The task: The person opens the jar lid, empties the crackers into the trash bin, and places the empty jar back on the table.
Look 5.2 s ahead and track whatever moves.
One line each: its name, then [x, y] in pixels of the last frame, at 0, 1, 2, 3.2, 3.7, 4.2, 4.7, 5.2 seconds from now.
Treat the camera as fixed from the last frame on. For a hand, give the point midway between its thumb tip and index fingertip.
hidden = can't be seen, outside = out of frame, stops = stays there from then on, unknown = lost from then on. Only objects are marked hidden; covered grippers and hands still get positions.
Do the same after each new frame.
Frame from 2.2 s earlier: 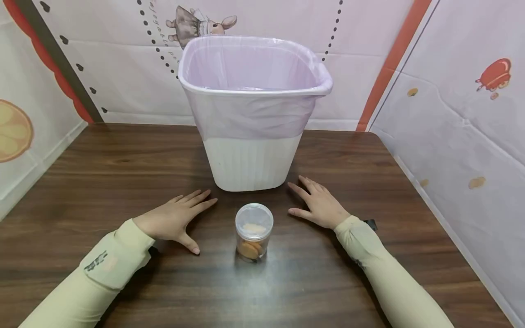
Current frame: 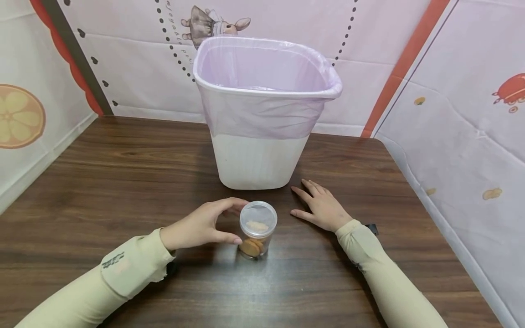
clear plastic jar of crackers: [256, 238] [255, 237] [243, 211] [240, 207] [242, 205] [243, 205] [247, 204] [248, 203]
translucent round jar lid: [258, 219] [259, 219] [249, 194] [249, 190] [252, 191] [256, 193] stops
left hand: [244, 225] [251, 232] [239, 208] [238, 204] [239, 204] [241, 204] [246, 204] [246, 205]

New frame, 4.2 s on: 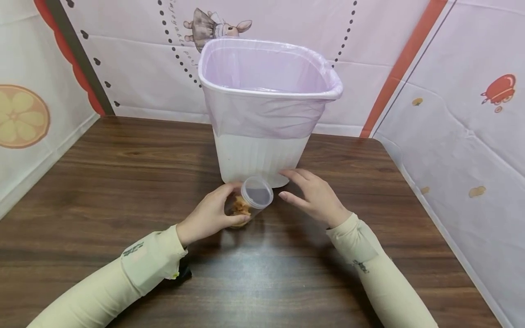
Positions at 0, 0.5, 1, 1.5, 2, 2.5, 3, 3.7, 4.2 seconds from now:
right hand: [276, 182] [266, 180] [259, 187] [256, 191] [255, 195] [256, 194] [256, 195] [256, 198] [258, 199]

